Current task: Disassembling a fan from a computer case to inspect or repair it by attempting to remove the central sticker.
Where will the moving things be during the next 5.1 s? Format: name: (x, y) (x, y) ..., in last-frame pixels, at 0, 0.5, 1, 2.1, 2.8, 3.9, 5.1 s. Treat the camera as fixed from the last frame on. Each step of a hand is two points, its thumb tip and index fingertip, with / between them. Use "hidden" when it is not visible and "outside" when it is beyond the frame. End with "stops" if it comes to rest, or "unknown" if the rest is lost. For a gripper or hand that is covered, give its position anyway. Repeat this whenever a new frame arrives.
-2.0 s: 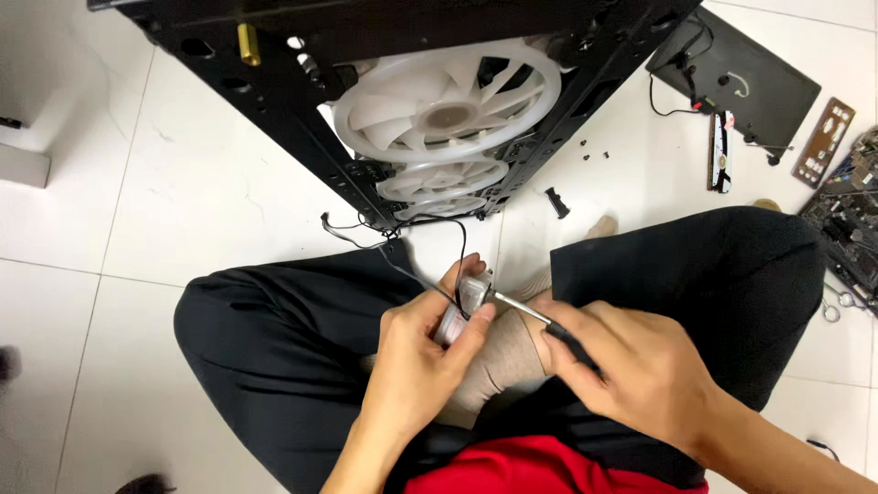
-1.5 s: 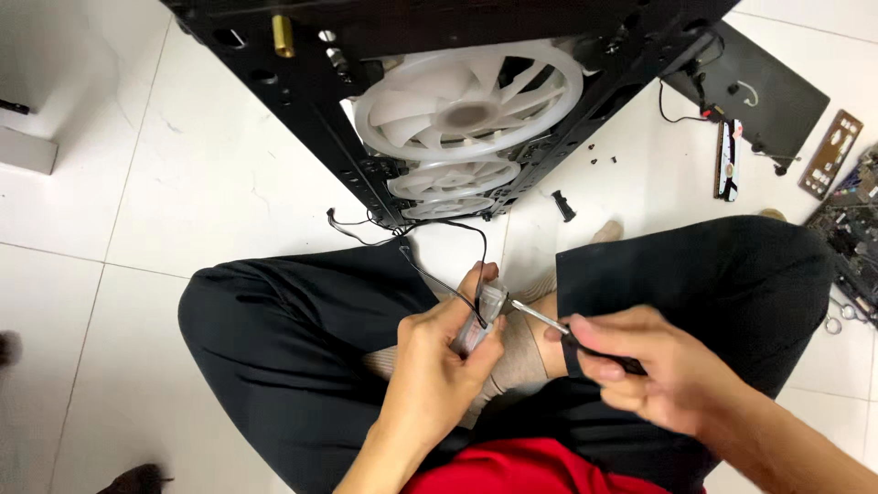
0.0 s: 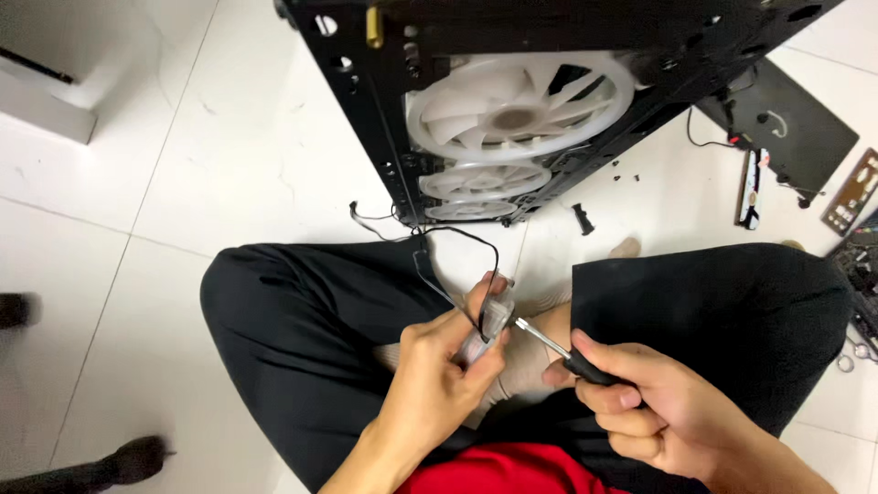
white RGB case fan with cable: (484, 329) (490, 326) (494, 326) (486, 320) (485, 313) (481, 303) (488, 310)
black-handled screwdriver: (573, 360) (578, 350) (576, 356) (570, 344) (575, 331) (568, 325) (571, 338)
left hand: (506, 337)/(499, 277) (512, 335)/(505, 278) (514, 334)/(508, 276) (508, 327)/(500, 273) (510, 318)/(503, 269) (503, 305)/(499, 268) (504, 318)/(494, 264)
right hand: (582, 332)/(549, 379) (562, 366)/(574, 338) (584, 330)/(551, 371) (576, 327)/(548, 352) (564, 343)/(571, 310) (568, 300)/(557, 331) (574, 331)/(547, 339)

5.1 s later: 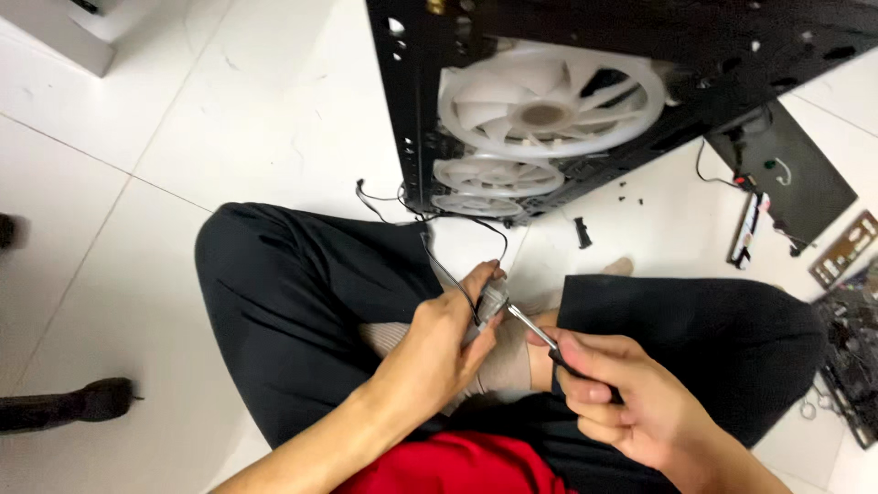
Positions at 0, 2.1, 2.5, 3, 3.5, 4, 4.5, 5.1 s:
white RGB case fan with cable: (484, 310) (491, 294) (492, 316) (445, 342) (439, 349) (421, 349) (452, 352) (458, 324)
black-handled screwdriver: (560, 351) (554, 333) (584, 350) (591, 329) (597, 356) (581, 316) (656, 253) (593, 260)
left hand: (498, 321)/(496, 266) (505, 307)/(505, 258) (494, 298)/(499, 247) (408, 288)/(435, 240) (391, 287)/(456, 277) (353, 275)/(450, 303) (359, 288)/(489, 284) (389, 260)/(488, 254)
right hand: (563, 345)/(535, 349) (554, 316)/(528, 343) (596, 330)/(543, 341) (595, 332)/(558, 318) (610, 343)/(550, 321) (568, 326)/(560, 313) (659, 263)/(645, 252) (570, 270)/(566, 262)

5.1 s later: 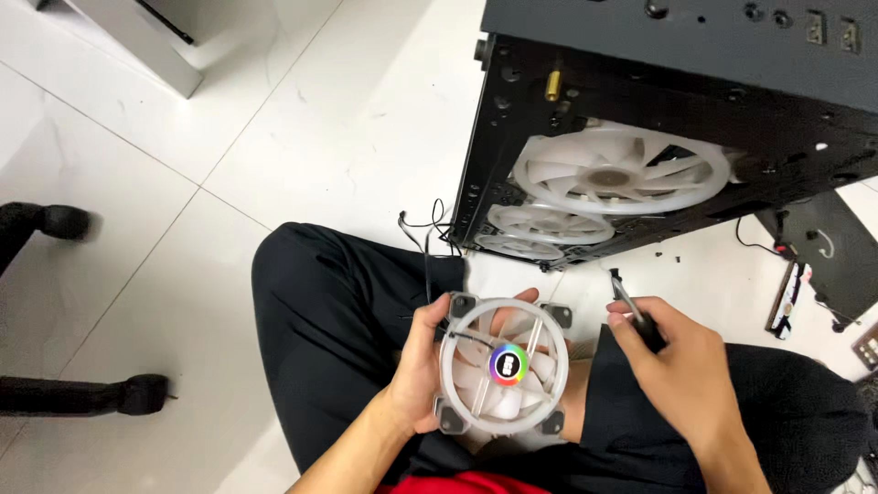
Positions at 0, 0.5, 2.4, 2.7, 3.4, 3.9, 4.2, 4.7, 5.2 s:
white RGB case fan with cable: (505, 365) (489, 382) hidden hidden (515, 424) (618, 345) (618, 349) (605, 346) (600, 347)
black-handled screwdriver: (638, 316) (638, 356) (769, 287) (737, 273) (685, 250) (799, 451) (712, 454) (678, 438) (688, 424)
small black screw: (678, 258) (678, 258) (678, 258) (678, 258) (699, 320) (729, 411) (681, 410) (655, 395) hidden
left hand: (446, 295)/(537, 299) (441, 304)/(530, 316) unknown
right hand: (613, 323)/(609, 314) (613, 373)/(612, 337) (730, 303)/(738, 292) (716, 309)/(709, 289) (678, 266)/(687, 267) (731, 419)/(739, 407) (684, 434)/(684, 415) (670, 410)/(662, 405) (662, 403)/(669, 391)

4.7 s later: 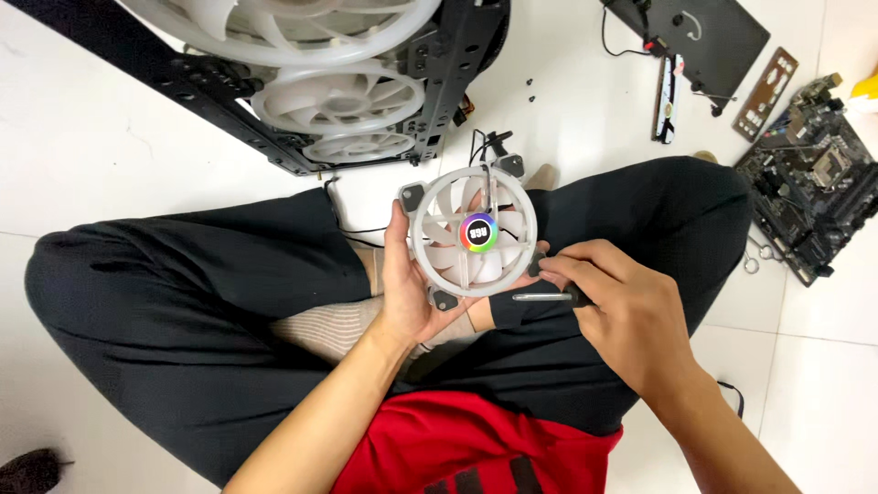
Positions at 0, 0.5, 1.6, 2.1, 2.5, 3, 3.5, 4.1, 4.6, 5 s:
white RGB case fan with cable: (475, 232) (474, 234) (486, 253) (479, 257) (478, 260) (472, 257) (481, 261) (478, 262) (485, 259) (490, 259)
black-handled screwdriver: (568, 296) (575, 278) (605, 289) (585, 294) (596, 298) (585, 293) (588, 293) (594, 300) stops
left hand: (391, 199)/(492, 187) (390, 201)/(490, 189) (408, 248)/(495, 205) (410, 253)/(506, 222) (419, 265)/(503, 222) (398, 252)/(496, 214) (423, 270)/(507, 225) (424, 262)/(502, 232) (423, 245)/(512, 227) (448, 264)/(513, 225)
right hand: (555, 272)/(546, 270) (548, 267)/(551, 252) (610, 304)/(595, 284) (628, 315)/(576, 286) (592, 281)/(568, 316) (592, 316)/(579, 282) (578, 297)/(572, 300) (574, 282)/(600, 317) (601, 320)/(585, 285) (588, 279)/(574, 318)

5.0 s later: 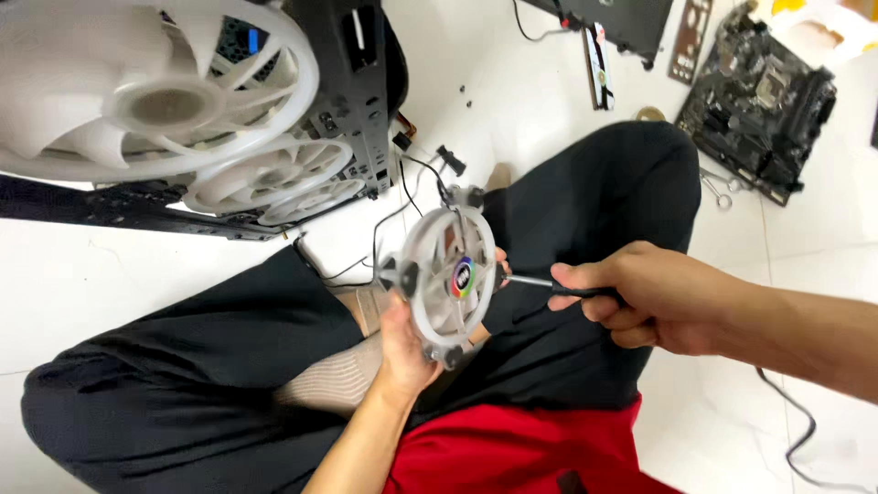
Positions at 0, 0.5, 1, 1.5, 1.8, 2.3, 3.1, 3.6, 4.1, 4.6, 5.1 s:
white RGB case fan with cable: (450, 277) (445, 273) (453, 280) (453, 281) (481, 294) (476, 290) (524, 312) (527, 318) (501, 351) (498, 365) (489, 408)
black-handled screwdriver: (562, 287) (559, 288) (561, 287) (565, 287) (579, 307) (579, 308) (594, 313) (594, 314) (650, 287) (614, 295) (595, 309)
left hand: (407, 296)/(466, 238) (378, 280)/(454, 228) (384, 290)/(463, 242) (393, 290)/(473, 247) (429, 334)/(497, 262) (432, 305)/(490, 248) (508, 367)/(522, 237) (513, 395)/(519, 236) (512, 488)/(478, 249) (517, 461)/(464, 264) (524, 469)/(468, 294)
right hand: (553, 269)/(552, 308) (558, 312)/(555, 278) (554, 278)/(564, 286) (556, 279)/(560, 262) (558, 291)/(585, 334) (570, 332)/(591, 311) (580, 299)/(581, 335) (583, 301)/(575, 338) (643, 308)/(635, 267) (609, 315)/(597, 274) (594, 325)/(579, 287)

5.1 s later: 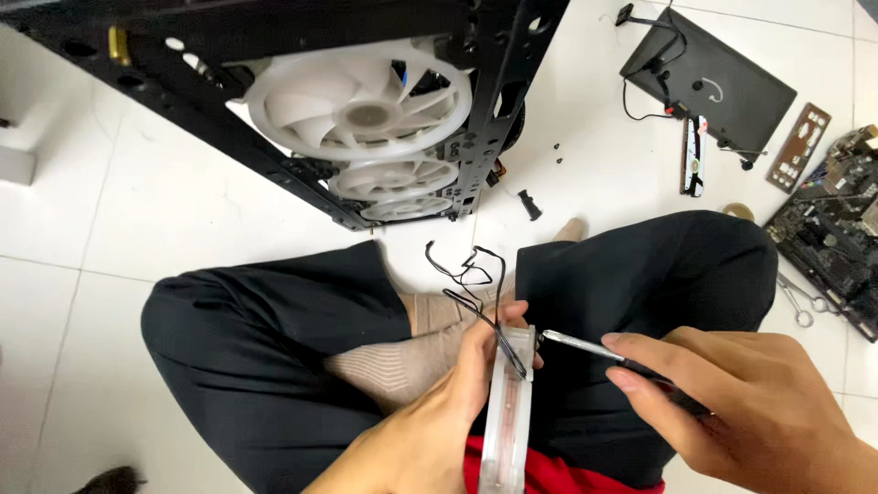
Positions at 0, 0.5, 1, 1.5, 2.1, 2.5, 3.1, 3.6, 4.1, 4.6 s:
white RGB case fan with cable: (508, 412) (500, 426) (472, 466) (477, 476) (465, 475) (472, 480) (482, 478) (474, 475) (477, 473) (419, 403)
black-handled screwdriver: (626, 361) (610, 379) (567, 418) (576, 430) (560, 429) (571, 435) (578, 432) (562, 424) (569, 422) (586, 312)
left hand: (526, 470)/(513, 313) (502, 337)/(522, 348) outside/(488, 394) outside/(486, 415) outside/(483, 410) outside/(484, 414) outside/(491, 412) outside/(490, 404) outside/(492, 408) (366, 390)/(450, 331)
right hand: (622, 376)/(615, 336) (608, 397)/(597, 362) (567, 426)/(565, 391) (568, 453)/(572, 453) (585, 464)/(558, 408) (574, 457)/(562, 408) (574, 422)/(567, 472) (564, 439)/(555, 398) (572, 439)/(550, 408) (585, 322)/(568, 298)

